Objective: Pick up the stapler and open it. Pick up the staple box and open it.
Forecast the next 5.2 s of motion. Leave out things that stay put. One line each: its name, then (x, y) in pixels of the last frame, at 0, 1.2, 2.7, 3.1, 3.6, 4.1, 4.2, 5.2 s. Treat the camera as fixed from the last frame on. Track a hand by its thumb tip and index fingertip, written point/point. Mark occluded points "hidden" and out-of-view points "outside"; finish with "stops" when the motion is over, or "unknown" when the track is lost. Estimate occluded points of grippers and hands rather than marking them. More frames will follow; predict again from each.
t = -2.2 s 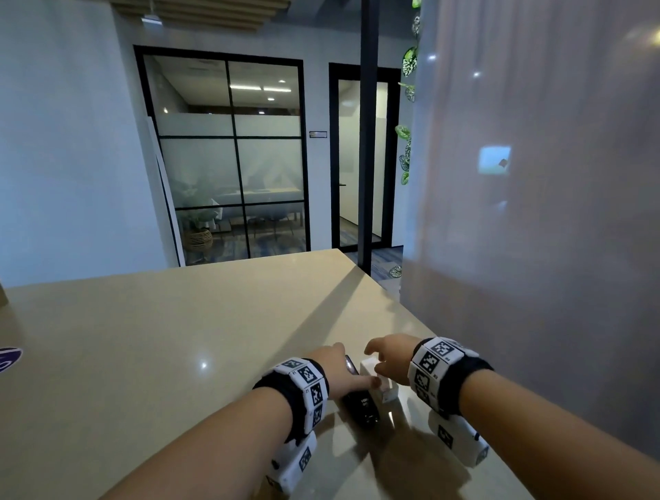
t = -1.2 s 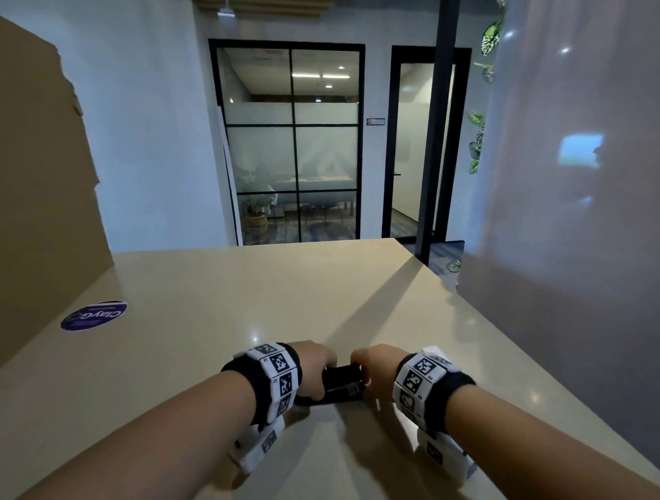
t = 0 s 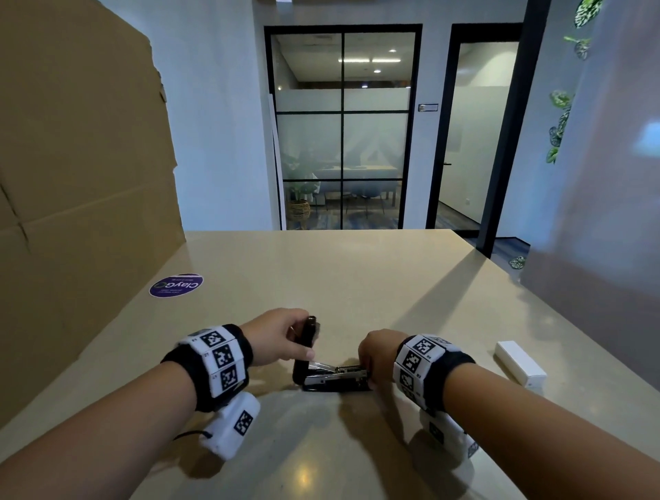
small white staple box: (520, 365) hidden (344, 326) (336, 334) (336, 336) (331, 340) stops
left hand: (316, 356)/(315, 341) (299, 382)/(296, 365) (348, 340)/(344, 327) (335, 348)/(329, 334) (332, 349)/(329, 335) (332, 344)/(326, 327) (333, 340)/(326, 322) (329, 321)/(323, 291)
right hand: (375, 384)/(373, 375) (427, 346)/(426, 327) (335, 322)/(345, 302) (340, 337)/(345, 318) (341, 307)/(341, 308) (334, 324)/(330, 320) (333, 323)/(335, 318) (327, 322)/(322, 315)

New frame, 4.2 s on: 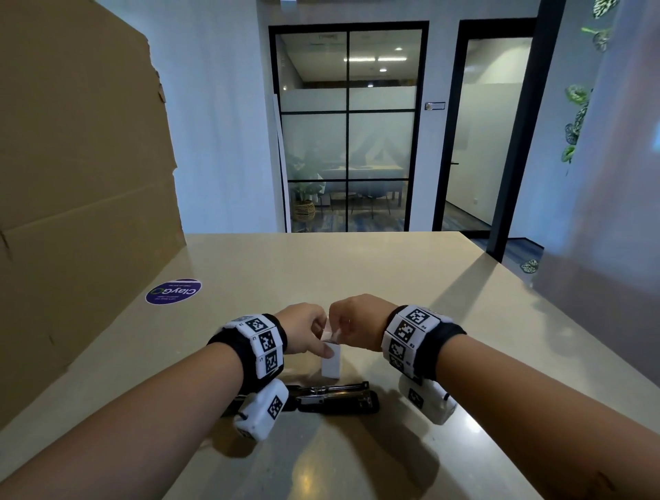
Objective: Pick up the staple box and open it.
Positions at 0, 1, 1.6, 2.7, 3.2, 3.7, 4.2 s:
left hand: (333, 355)/(327, 334) (329, 334)/(324, 300) (323, 342)/(322, 337) (325, 346)/(320, 335) stops
right hand: (334, 337)/(336, 331) (327, 336)/(322, 327) (335, 338)/(325, 342) (329, 339)/(321, 342) (330, 342)/(327, 341) (325, 346)/(327, 347) (326, 340)/(325, 334)

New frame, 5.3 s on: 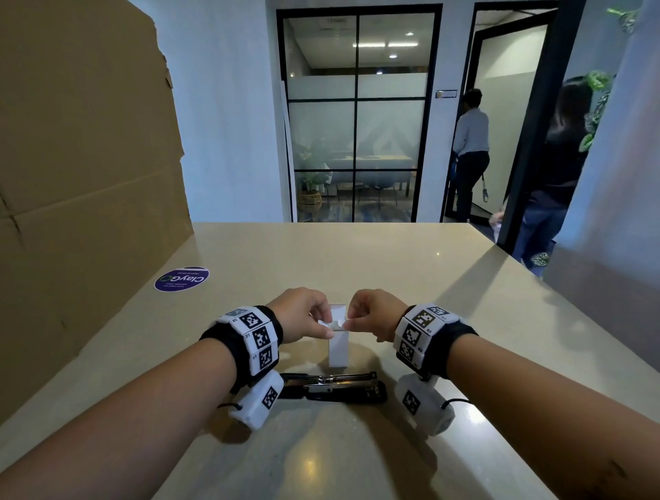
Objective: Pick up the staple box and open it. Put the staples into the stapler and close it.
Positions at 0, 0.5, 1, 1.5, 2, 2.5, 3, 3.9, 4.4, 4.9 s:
small white staple box: (338, 343) (339, 343) (339, 345) (338, 346) (339, 348) (339, 348) (340, 339) (349, 365) stops
left hand: (335, 335)/(329, 322) (335, 338)/(325, 327) (333, 335)/(325, 318) (334, 337)/(327, 311) (333, 337)/(326, 314) (332, 335)/(328, 322) (331, 331)/(321, 331) (294, 393)/(299, 375) (303, 400)/(310, 384) (304, 403)/(311, 385)
right hand: (342, 325)/(351, 318) (341, 324)/(345, 311) (332, 314)/(343, 317) (331, 322)/(338, 323) (340, 321)/(338, 323) (343, 323)/(338, 327) (337, 352)/(349, 337) (359, 329)/(353, 338) (354, 384)/(339, 369) (357, 388)/(346, 371)

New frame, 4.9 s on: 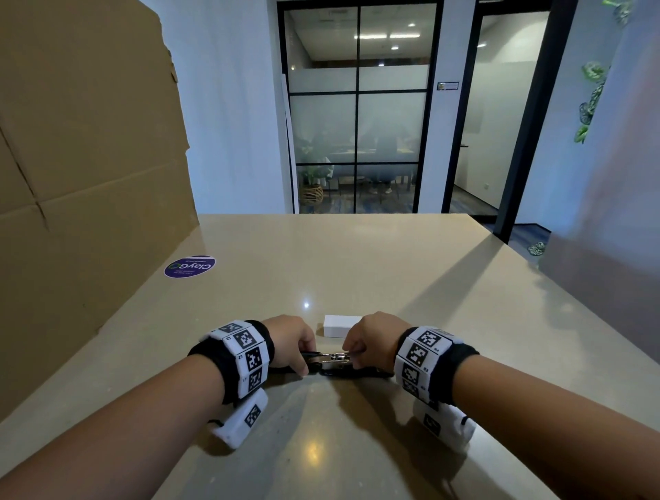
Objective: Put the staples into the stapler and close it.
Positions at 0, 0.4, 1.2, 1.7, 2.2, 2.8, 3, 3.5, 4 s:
black stapler: (330, 365) (329, 364) (354, 357) (369, 361) (361, 363) (348, 362) (360, 355) (422, 342) (488, 344)
small white staple box: (340, 326) (340, 326) (340, 326) (340, 326) (340, 326) (360, 314) (386, 310) (493, 315) (560, 328)
left hand: (307, 373)/(313, 359) (279, 375)/(288, 357) (368, 346)/(367, 331) (375, 362)/(375, 349) (361, 364)/(370, 349) (336, 361)/(344, 347) (353, 356)/(354, 343) (444, 342)/(436, 312) (498, 334)/(480, 310)
right hand: (355, 360)/(345, 346) (374, 365)/(367, 351) (378, 366)/(374, 338) (386, 373)/(374, 340) (392, 346)/(372, 340) (373, 335)/(354, 326) (388, 336)/(376, 326) (471, 337)/(470, 338) (523, 343)/(521, 344)

